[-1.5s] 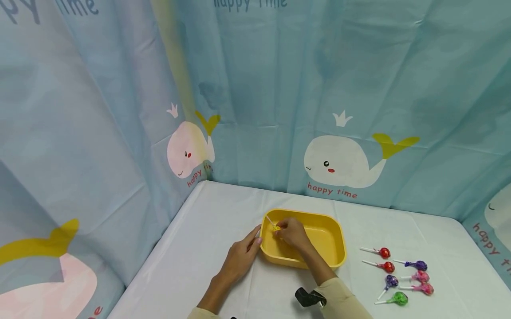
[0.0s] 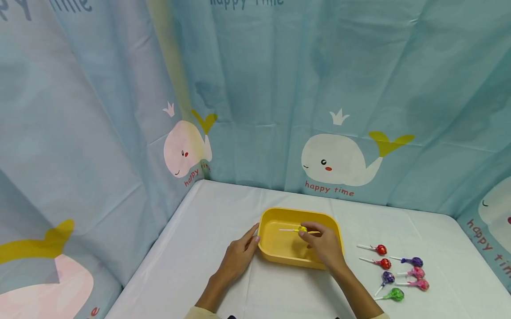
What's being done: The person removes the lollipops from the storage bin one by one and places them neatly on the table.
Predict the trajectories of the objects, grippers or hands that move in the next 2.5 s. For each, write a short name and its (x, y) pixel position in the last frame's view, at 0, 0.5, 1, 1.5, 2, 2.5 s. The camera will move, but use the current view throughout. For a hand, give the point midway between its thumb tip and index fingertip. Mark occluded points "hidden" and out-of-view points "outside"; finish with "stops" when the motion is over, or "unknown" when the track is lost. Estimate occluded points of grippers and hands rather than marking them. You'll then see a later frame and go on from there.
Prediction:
yellow lollipops: (302, 230) (313, 233) (326, 238) (342, 244) (362, 253) hidden
right hand: (296, 231) (307, 232) (320, 237) (337, 243) (357, 250) unknown

